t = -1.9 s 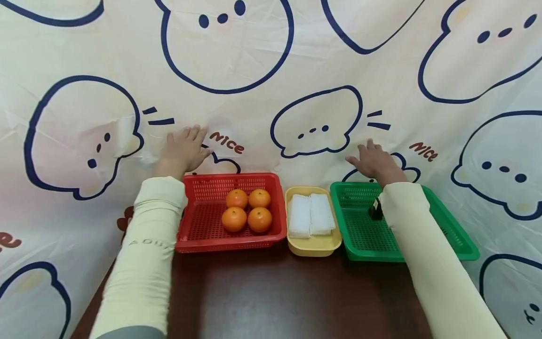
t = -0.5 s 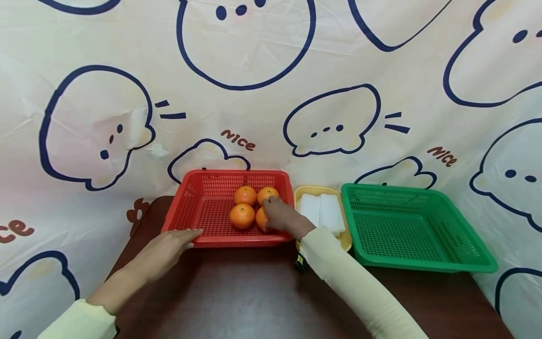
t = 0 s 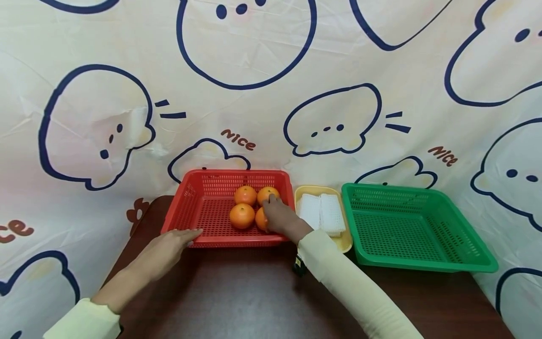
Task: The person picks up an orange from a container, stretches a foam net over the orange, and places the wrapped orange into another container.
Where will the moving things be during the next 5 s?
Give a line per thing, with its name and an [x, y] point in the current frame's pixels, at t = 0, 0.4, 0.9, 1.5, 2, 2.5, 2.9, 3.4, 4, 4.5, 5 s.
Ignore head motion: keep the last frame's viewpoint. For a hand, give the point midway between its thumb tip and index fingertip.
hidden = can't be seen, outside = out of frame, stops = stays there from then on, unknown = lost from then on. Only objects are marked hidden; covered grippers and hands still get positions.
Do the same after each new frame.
orange: [263, 218] [263, 218] [271, 203] [290, 205] [302, 225] [308, 250] [309, 272] [311, 278] stops
left hand: [191, 239] [192, 239] [212, 225] [271, 205] [295, 222] [303, 251] [304, 273] [306, 279] stops
right hand: [259, 214] [259, 215] [265, 204] [281, 205] [295, 225] [305, 252] [306, 274] [308, 278] [306, 279] [306, 260] [312, 208]

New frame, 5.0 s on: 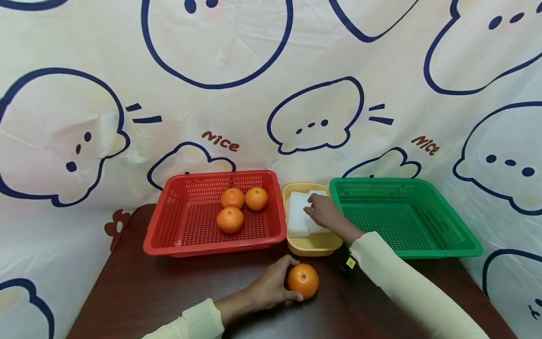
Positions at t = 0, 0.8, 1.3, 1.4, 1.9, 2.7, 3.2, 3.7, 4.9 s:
white foam net: [298, 213] [298, 213] [299, 209] [299, 208] [301, 201] [310, 203] [308, 214] [311, 224] [317, 232]
left hand: [297, 282] [297, 282] [297, 282] [297, 282] [296, 281] [297, 267] [276, 217] [282, 223] [292, 233]
right hand: [301, 206] [299, 210] [298, 205] [298, 205] [299, 199] [305, 200] [298, 215] [295, 224] [294, 245]

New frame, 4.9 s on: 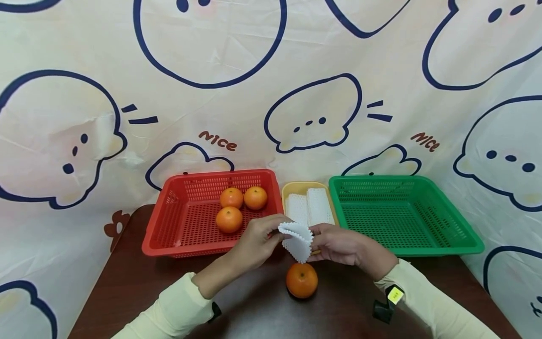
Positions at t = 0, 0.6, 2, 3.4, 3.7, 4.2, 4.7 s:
white foam net: [297, 240] [293, 238] [298, 222] [301, 259] [302, 276] stops
left hand: [289, 233] [288, 229] [285, 233] [281, 242] [281, 260] stops
right hand: [292, 244] [287, 232] [302, 206] [307, 240] [305, 258] [309, 264] [309, 266]

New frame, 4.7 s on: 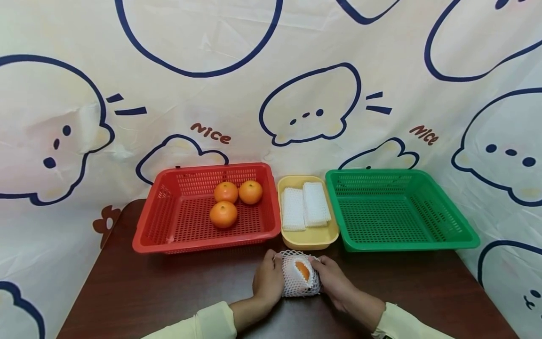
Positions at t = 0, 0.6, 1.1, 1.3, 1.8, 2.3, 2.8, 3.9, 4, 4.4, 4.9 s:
orange: [299, 275] [300, 272] [301, 272] [300, 272] [299, 269] [300, 267] [296, 263] [294, 258] [295, 257] [301, 245] [300, 240]
white foam net: [299, 274] [300, 272] [301, 271] [300, 272] [298, 270] [299, 270] [296, 266] [292, 262] [293, 262] [299, 250] [298, 246]
left hand: [275, 258] [278, 255] [277, 256] [276, 256] [274, 255] [282, 253] [282, 250] [278, 244] [274, 241] [275, 232] [288, 236]
right hand: [305, 262] [307, 251] [307, 250] [306, 252] [304, 250] [306, 248] [302, 248] [286, 256] [288, 254] [297, 240] [298, 235]

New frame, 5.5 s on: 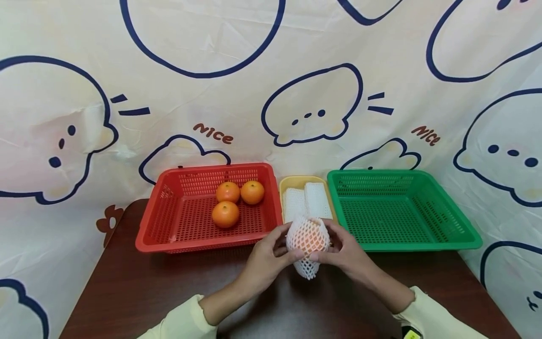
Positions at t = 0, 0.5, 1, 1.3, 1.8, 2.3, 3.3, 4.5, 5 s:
orange: [308, 240] [356, 184] [359, 190] [354, 193] [352, 197] stops
white foam net: [307, 244] [352, 183] [356, 190] [351, 193] [350, 198] [350, 198] [357, 198] stops
left hand: [294, 235] [334, 238] [365, 246] [361, 247] [363, 247] [362, 247] [350, 252] [162, 239] [163, 240]
right hand: [305, 234] [347, 183] [352, 188] [349, 193] [346, 197] [346, 197] [337, 177] [232, 207] [218, 213]

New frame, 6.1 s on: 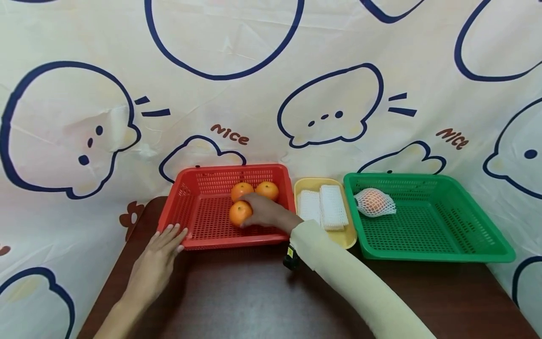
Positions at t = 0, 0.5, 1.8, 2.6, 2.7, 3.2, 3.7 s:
orange: [240, 214] [248, 203] [285, 197] [309, 212] [311, 216] [319, 240] [319, 262]
left hand: [179, 236] [194, 224] [276, 194] [301, 208] [303, 213] [313, 238] [313, 260]
right hand: [233, 211] [240, 200] [278, 194] [303, 209] [304, 213] [314, 238] [312, 264]

